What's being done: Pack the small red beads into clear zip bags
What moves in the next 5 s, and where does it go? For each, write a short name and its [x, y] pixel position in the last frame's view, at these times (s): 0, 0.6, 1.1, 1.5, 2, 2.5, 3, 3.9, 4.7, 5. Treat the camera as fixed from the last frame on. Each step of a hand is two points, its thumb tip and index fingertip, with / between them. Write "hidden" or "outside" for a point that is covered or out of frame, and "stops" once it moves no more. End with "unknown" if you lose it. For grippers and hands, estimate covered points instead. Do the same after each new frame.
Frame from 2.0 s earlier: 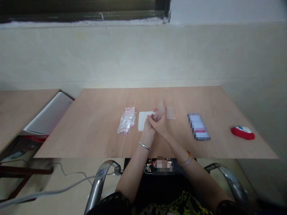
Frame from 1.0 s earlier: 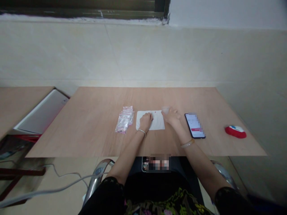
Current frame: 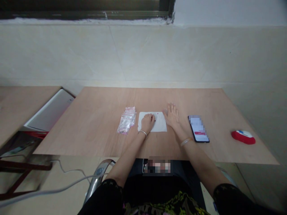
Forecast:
clear zip bag: [168, 112] [168, 113] [168, 113] [168, 113] [169, 113] [169, 114] [173, 118] stops
clear zip bag: [125, 124] [125, 124] [125, 124] [125, 124] [125, 124] [124, 122] [131, 123] [159, 128] [164, 129] [163, 133]
left hand: [154, 116]/[153, 119] [135, 127]/[136, 125] [134, 128]/[135, 126] [135, 126]/[135, 125] [143, 124]/[144, 124] [127, 126]/[120, 123] [137, 127]/[139, 123] [153, 129]/[161, 126] [164, 124]/[164, 123] [164, 127]/[165, 125]
right hand: [164, 111]/[170, 104] [164, 112]/[168, 105] [164, 112]/[168, 105] [165, 111]/[170, 104] [172, 112]/[172, 107] [172, 113]/[168, 113] [150, 113]/[147, 122] [159, 118]/[159, 124] [161, 121]/[161, 123] [162, 125]/[161, 127]

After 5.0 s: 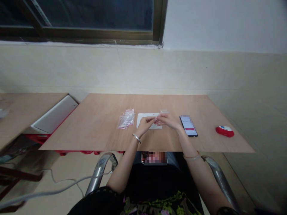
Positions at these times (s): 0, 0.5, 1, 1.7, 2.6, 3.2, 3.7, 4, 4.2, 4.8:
clear zip bag: [156, 119] [152, 117] [153, 112] [156, 107] [160, 106] [161, 104] [156, 107] [160, 109] [171, 110] [165, 115]
left hand: [157, 119]/[159, 119] [153, 117]/[152, 120] [152, 110]/[152, 114] [154, 103]/[154, 106] [158, 107]/[163, 105] [161, 106]/[161, 106] unknown
right hand: [156, 117]/[156, 120] [151, 117]/[153, 119] [151, 110]/[153, 113] [154, 102]/[154, 106] [159, 98]/[160, 99] [154, 105]/[164, 99] [150, 111]/[159, 98] [156, 110]/[165, 101] [167, 109]/[176, 104] [161, 114]/[163, 111]

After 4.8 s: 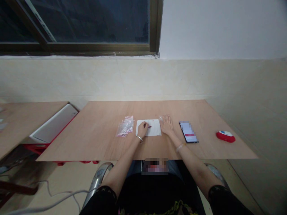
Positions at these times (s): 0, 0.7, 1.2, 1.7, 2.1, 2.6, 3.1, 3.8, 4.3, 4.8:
clear zip bag: [124, 128] [124, 128] [124, 128] [124, 128] [124, 128] [125, 126] [133, 126] [149, 126] [151, 125] [152, 125]
right hand: [161, 121]/[163, 118] [161, 122]/[162, 118] [161, 121]/[163, 117] [161, 121]/[164, 117] [162, 122]/[166, 116] [166, 120]/[166, 116] [149, 122]/[148, 124] [150, 126]/[151, 127] [151, 123]/[150, 126] [152, 123]/[152, 125]

